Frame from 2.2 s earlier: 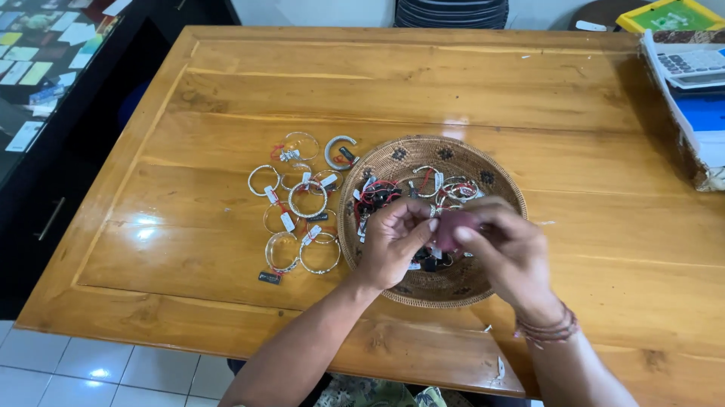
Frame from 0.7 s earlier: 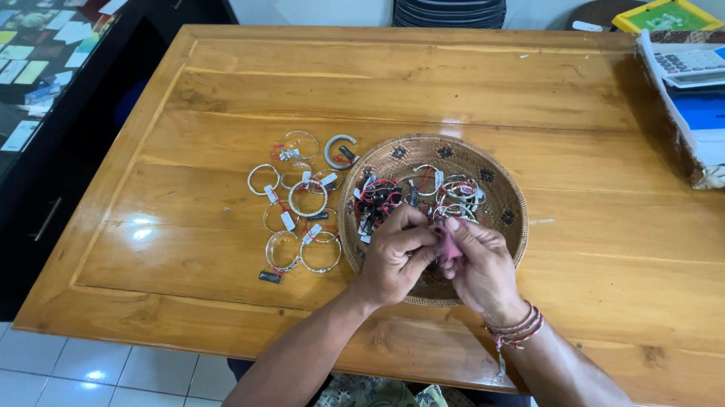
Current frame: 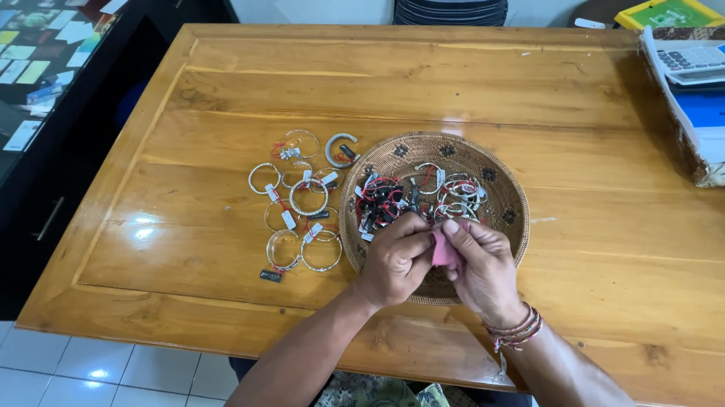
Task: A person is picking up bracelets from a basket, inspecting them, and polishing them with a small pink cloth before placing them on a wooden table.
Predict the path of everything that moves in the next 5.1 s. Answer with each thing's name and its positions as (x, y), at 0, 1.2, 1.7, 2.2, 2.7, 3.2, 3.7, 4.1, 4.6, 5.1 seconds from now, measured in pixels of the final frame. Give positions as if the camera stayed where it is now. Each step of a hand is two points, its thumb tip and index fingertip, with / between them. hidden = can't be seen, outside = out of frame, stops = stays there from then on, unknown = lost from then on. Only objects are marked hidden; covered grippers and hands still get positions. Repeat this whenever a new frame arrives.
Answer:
small pink polishing cloth: (445, 248) (443, 242) (444, 249) (453, 244) (479, 250) (445, 254) (442, 257) (438, 250) (439, 259) (441, 257)
left hand: (443, 241)/(438, 251) (442, 243)/(436, 249) (441, 247)/(436, 257) (447, 246)/(447, 254) (427, 233)/(434, 228) (436, 238)/(439, 229) (452, 249)/(458, 242) (445, 246)/(448, 240) (434, 240)/(437, 232) (434, 250)/(436, 241)
right hand: (449, 224)/(441, 228) (449, 220)/(437, 226) (446, 222)/(437, 233) (459, 226)/(451, 241) (480, 228)/(463, 218) (445, 235)/(445, 242) (453, 229)/(444, 247) (447, 240)/(440, 246) (444, 248)/(445, 250) (448, 247)/(446, 253)

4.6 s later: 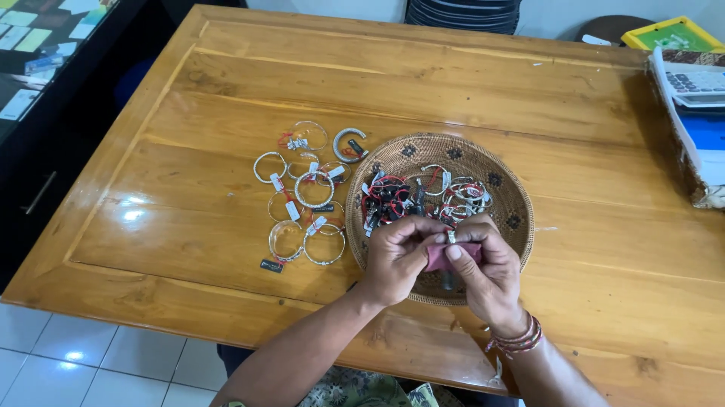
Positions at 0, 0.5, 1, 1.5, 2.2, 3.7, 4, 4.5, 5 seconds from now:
left hand: (444, 236)/(447, 229) (444, 245)/(447, 237) (452, 251)/(457, 244) (434, 236)/(447, 229) (453, 242)/(455, 238) (443, 243)/(457, 239) (442, 240)/(451, 239) (453, 246)/(460, 240) (446, 255)/(454, 251)
right hand: (453, 244)/(453, 247) (458, 244)/(455, 250) (463, 239)/(459, 255) (445, 246)/(440, 253) (459, 250)/(458, 255) (456, 245)/(454, 258) (449, 250)/(453, 253) (462, 243)/(458, 259) (462, 246)/(458, 260)

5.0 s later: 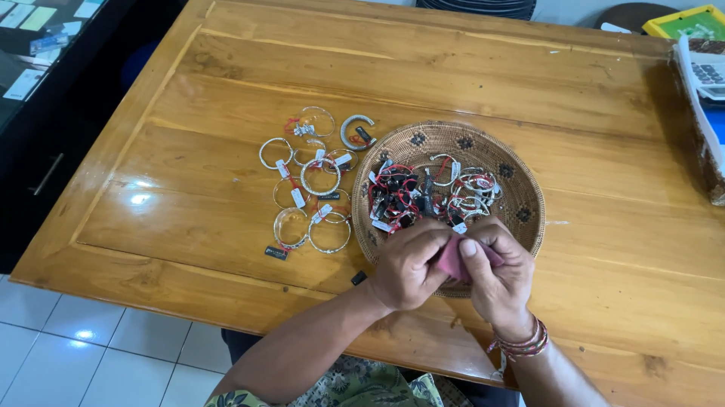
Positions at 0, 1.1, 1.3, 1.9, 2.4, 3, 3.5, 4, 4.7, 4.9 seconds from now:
small pink polishing cloth: (457, 258) (457, 265) (457, 266) (483, 220) (470, 227) (468, 224) (464, 223) (467, 224) stops
left hand: (452, 249)/(460, 245) (443, 235)/(444, 226) (455, 241)/(453, 229) (454, 236)/(457, 230) (454, 244)/(459, 224) (454, 238)/(451, 223) (452, 235)/(456, 218) (451, 240)/(453, 223) stops
right hand: (468, 240)/(464, 254) (453, 249)/(447, 235) (456, 251)/(441, 249) (466, 238)/(486, 262) (461, 251)/(457, 234) (459, 246)/(452, 233) (459, 245)/(452, 236) (459, 243)/(452, 235) (458, 246)/(451, 243) (460, 243)/(452, 237)

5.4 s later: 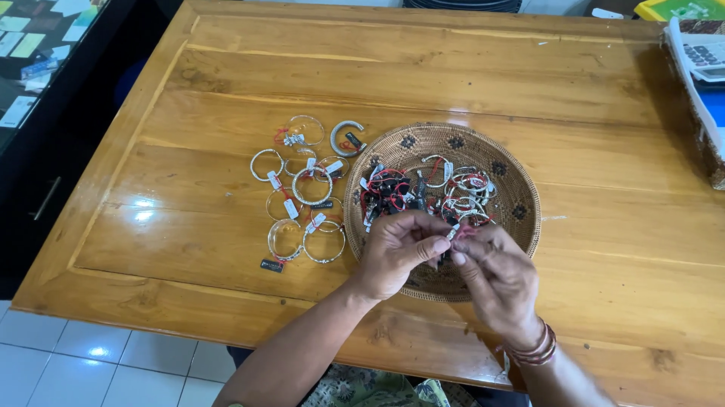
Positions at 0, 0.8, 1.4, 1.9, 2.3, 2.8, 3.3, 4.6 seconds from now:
small pink polishing cloth: (466, 233) (462, 224) (456, 230) (457, 231) (455, 231) (459, 232) (454, 263) (459, 237)

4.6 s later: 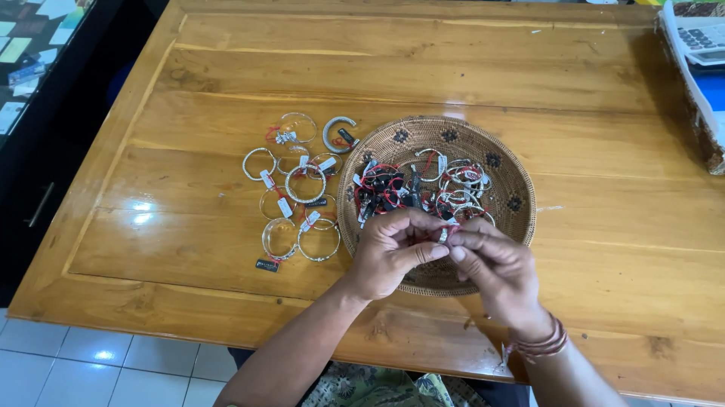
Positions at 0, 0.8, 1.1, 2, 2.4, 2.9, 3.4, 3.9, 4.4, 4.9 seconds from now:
small pink polishing cloth: (453, 232) (453, 229) (455, 228) (457, 228) (457, 226) (453, 231) (454, 230) (454, 234) (448, 228) (435, 232)
small silver ring with tag: (444, 235) (444, 233) (441, 230) (443, 229) (442, 230) (442, 233) (443, 233) (443, 237) (426, 216) (347, 181)
left hand: (452, 249)/(447, 229) (444, 241)/(445, 225) (443, 239)/(442, 240) (447, 233)/(442, 241) (451, 240)/(445, 242) (455, 247)/(448, 239) (457, 247)/(450, 238) (457, 251)/(449, 241) (435, 224)/(431, 214) (357, 183)/(352, 186)
right hand: (454, 250)/(444, 244) (451, 249)/(442, 243) (448, 250)/(439, 243) (448, 251)/(438, 241) (452, 249)/(444, 241) (450, 251)/(441, 240) (451, 252)/(443, 242) (451, 255)/(442, 247) (448, 250)/(438, 239) (435, 253)/(424, 240)

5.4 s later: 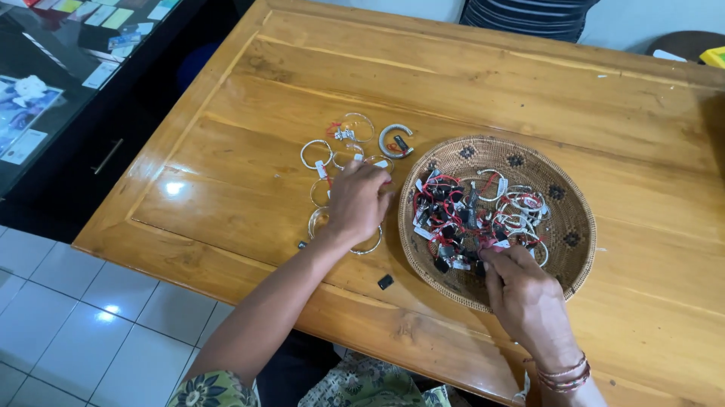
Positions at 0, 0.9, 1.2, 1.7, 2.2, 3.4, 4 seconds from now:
small pink polishing cloth: (489, 241) (484, 245) (483, 245) (523, 236) (501, 241) hidden hidden
small silver ring with red string: hidden hidden hidden hidden (468, 238) (474, 271) (356, 220)
thick silver bangle: (356, 178) (352, 177) (337, 171) stops
wide silver bangle with black tag: (321, 224) (319, 223) (298, 213) stops
thin silver bangle with white tag: (362, 235) (361, 233) (353, 227) (339, 216) (339, 216) (339, 216) hidden
thin wire bangle with white tag: (324, 193) (325, 192) (319, 189) (310, 183) stops
left hand: (394, 192)/(389, 185) (400, 234)/(383, 179) (371, 227)/(359, 182) (424, 243)/(426, 228) (467, 248)/(458, 245) (467, 263)/(471, 267) (353, 227)/(355, 230)
right hand: (489, 266)/(482, 253) (485, 267)/(478, 254) (486, 268)/(480, 253) (522, 248)/(518, 237) (506, 250)/(498, 241) (482, 281)/(482, 264) (388, 268)/(386, 271)

